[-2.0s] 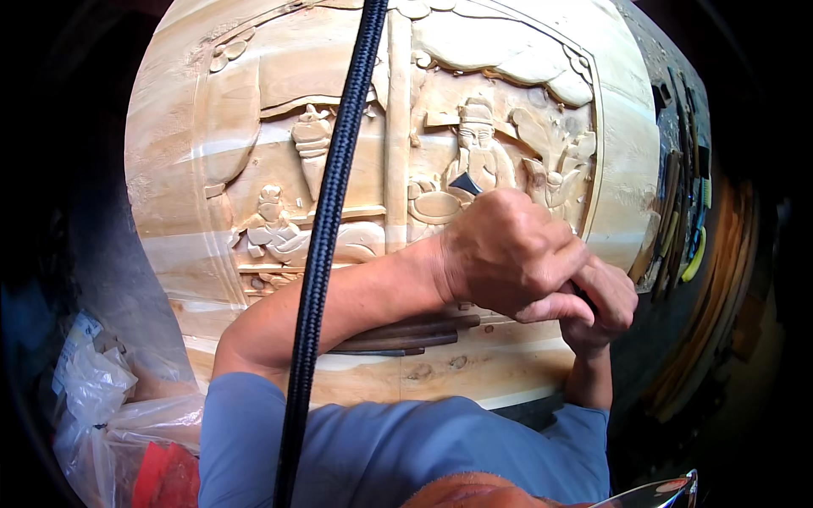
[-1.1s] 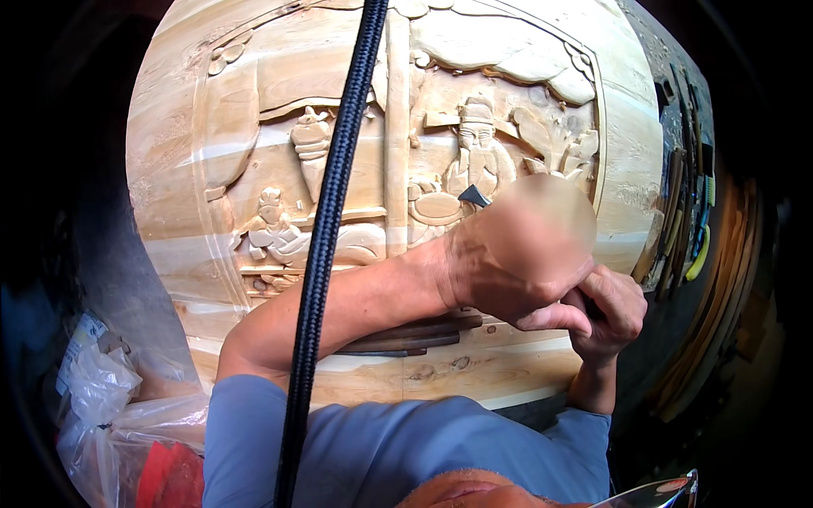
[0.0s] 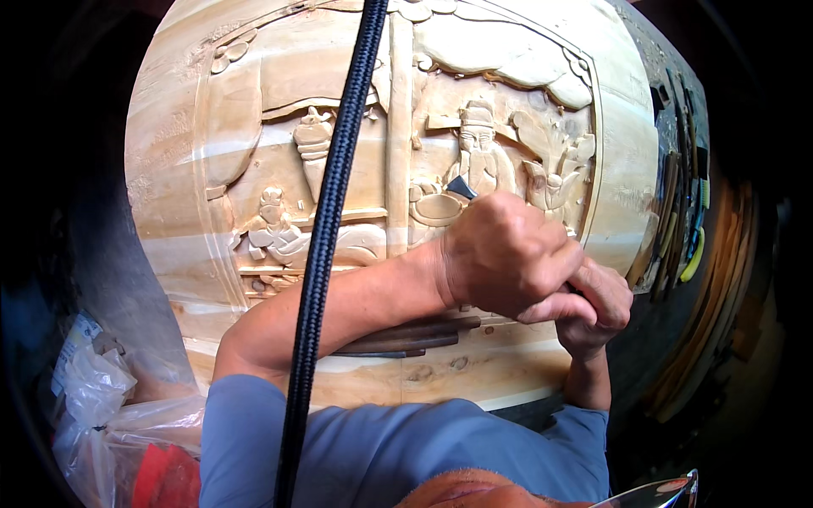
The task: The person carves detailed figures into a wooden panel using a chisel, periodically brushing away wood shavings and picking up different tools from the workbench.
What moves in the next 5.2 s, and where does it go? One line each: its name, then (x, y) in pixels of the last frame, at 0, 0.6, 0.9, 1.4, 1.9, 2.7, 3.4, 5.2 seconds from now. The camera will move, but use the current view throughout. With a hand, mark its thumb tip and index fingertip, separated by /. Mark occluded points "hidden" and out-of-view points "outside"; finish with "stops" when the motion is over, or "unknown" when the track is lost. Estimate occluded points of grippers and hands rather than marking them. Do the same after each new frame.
fishtail chisel with wooden handle: (531, 250) (550, 286) (572, 333) (621, 361) (614, 305) (637, 266) (567, 190) (552, 188)
left hand: (579, 316)/(547, 257) (552, 303)/(573, 283) (507, 317)/(533, 298) (445, 217)/(453, 200) (448, 189)/(449, 189) (467, 296)/(475, 278) (464, 272)/(477, 235) (459, 270)/(477, 237)
right hand: (543, 274)/(559, 266) (572, 317)/(571, 299) (590, 361)/(594, 322) (658, 385)/(636, 322) (648, 312)/(610, 266) (753, 275)/(700, 191) unknown

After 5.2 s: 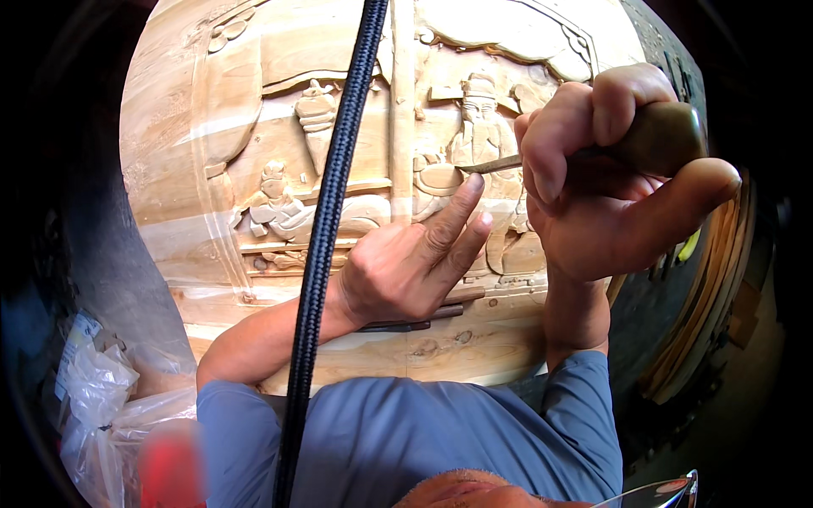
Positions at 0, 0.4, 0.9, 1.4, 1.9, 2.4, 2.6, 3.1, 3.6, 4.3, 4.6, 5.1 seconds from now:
fishtail chisel with wooden handle: (559, 155) (567, 168) (576, 149) (599, 146) (541, 77) (511, 82) (530, 89) (525, 92) (533, 99) stops
left hand: (462, 242)/(481, 208) (466, 244)/(483, 213) (460, 252)/(485, 232) (458, 247)/(472, 229) (452, 138)/(453, 102) (468, 134)/(464, 115) (442, 101)/(431, 93) (396, 79)/(382, 63) (398, 78)/(383, 64) (399, 77)/(385, 69) (404, 76)/(390, 71) (397, 77)/(386, 71)
right hand: (752, 236)/(602, 128) (751, 217)/(604, 124) (741, 155)/(630, 101) (756, 171)/(644, 89) outside outside (607, 2)/(576, 11) (604, 15)/(570, 21) (617, 32)/(585, 34) (621, 38)/(583, 32) stops

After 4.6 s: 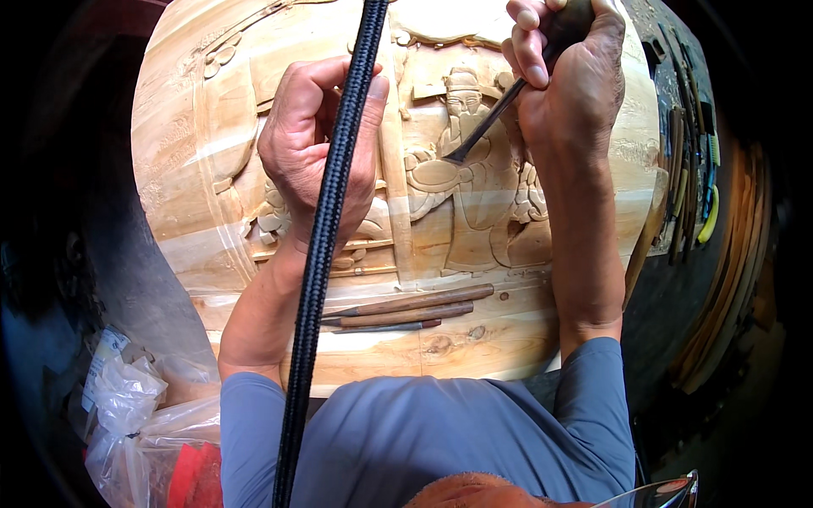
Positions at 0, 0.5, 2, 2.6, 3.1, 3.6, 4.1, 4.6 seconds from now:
fishtail chisel with wooden handle: (521, 84) (520, 88) (528, 95) (459, 187) (384, 218) (384, 215) stops
left hand: (385, 80)/(370, 77) (378, 81)/(366, 77) (427, 181)/(401, 191) (381, 244)/(387, 204) (230, 322)/(311, 228) (199, 325)/(304, 200) (168, 299)/(345, 205) (174, 284)/(342, 201)
right hand: (602, 9)/(558, 9) (603, 13)/(557, 11) outside/(555, 9) (404, 163)/(402, 103) (299, 294)/(287, 276) (318, 295)/(287, 286) (324, 294)/(303, 274) (324, 293)/(304, 272)

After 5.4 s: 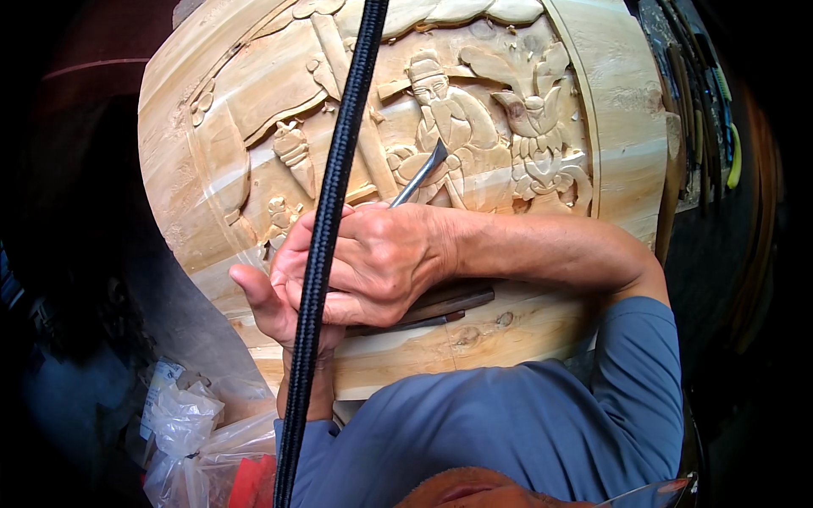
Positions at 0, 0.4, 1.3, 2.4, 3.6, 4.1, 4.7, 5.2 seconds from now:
fishtail chisel with wooden handle: (386, 212) (386, 211) (385, 210) (390, 204) (388, 197) (390, 193) (391, 190) (385, 204)
left hand: (206, 280)/(341, 206) (216, 257)/(336, 206) (198, 264)/(329, 202) (194, 247)/(347, 182) (208, 230)/(343, 183) (230, 205)/(350, 176) (201, 209)/(352, 172) (192, 252)/(336, 191)
right hand: (334, 294)/(308, 278) (331, 289)/(305, 274) (336, 282)/(309, 269) (334, 279)/(305, 270) (332, 266)/(306, 263) (333, 262)/(308, 255) (329, 260)/(300, 254) (336, 271)/(314, 265)

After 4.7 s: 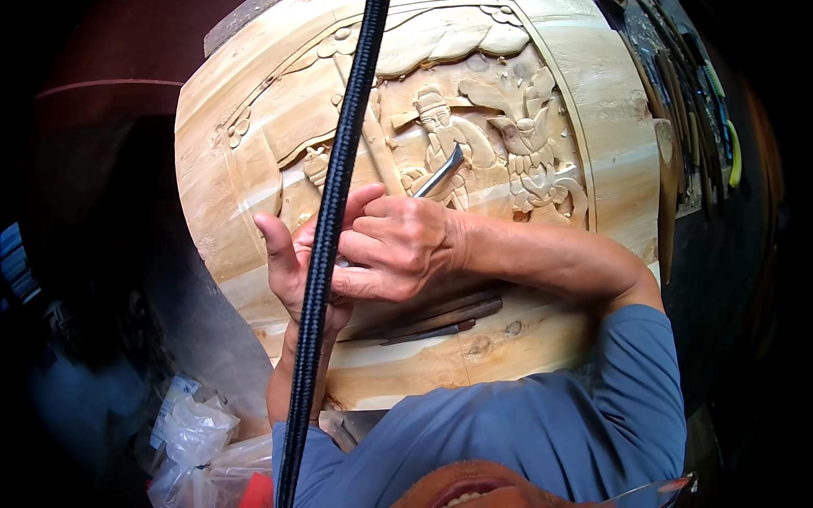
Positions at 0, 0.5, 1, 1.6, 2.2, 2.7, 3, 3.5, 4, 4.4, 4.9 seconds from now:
fishtail chisel with wooden handle: (405, 207) (400, 219) (398, 225) (399, 221) (401, 213) (395, 223) (396, 223) (398, 218) (395, 210) stops
left hand: (239, 218)/(371, 192) (228, 255)/(357, 208) (241, 267)/(355, 216) (241, 243)/(363, 211) (242, 223)/(365, 201) (236, 258)/(352, 212) (236, 256)/(355, 214) (232, 241)/(362, 208) (231, 201)/(359, 188) (206, 199)/(356, 180) (177, 213)/(348, 171)
right hand: (351, 269)/(325, 261) (357, 279)/(337, 272) (354, 290)/(335, 283) (352, 289)/(331, 275) (345, 276)/(330, 263) (348, 294)/(326, 279) (348, 294)/(327, 280) (345, 287)/(324, 273) (334, 272)/(311, 260) (331, 265)/(306, 250) (331, 268)/(303, 251)

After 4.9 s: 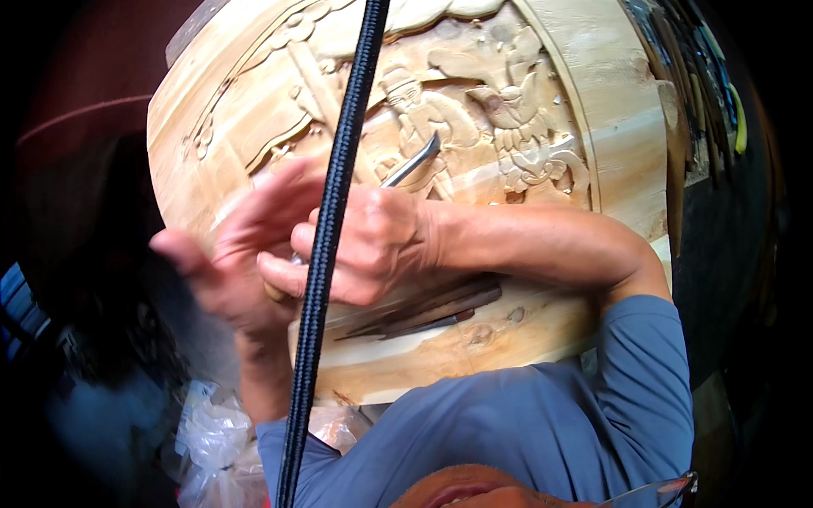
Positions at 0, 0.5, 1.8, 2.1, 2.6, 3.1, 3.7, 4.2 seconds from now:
fishtail chisel with wooden handle: (368, 201) (369, 200) (380, 221) (379, 224) (377, 227) (375, 225) (381, 215) (380, 205)
left hand: (148, 243)/(315, 170) (134, 274)/(285, 166) (245, 296)/(342, 214) (246, 304)/(345, 221) (242, 302)/(339, 222) (242, 286)/(340, 221) (231, 279)/(339, 212) (225, 268)/(341, 201)
right hand: (312, 274)/(278, 263) (310, 269)/(279, 256) (343, 291)/(318, 285) (342, 296)/(323, 290) (340, 297)/(321, 289) (337, 297)/(323, 286) (333, 295)/(310, 281) (321, 286)/(302, 276)

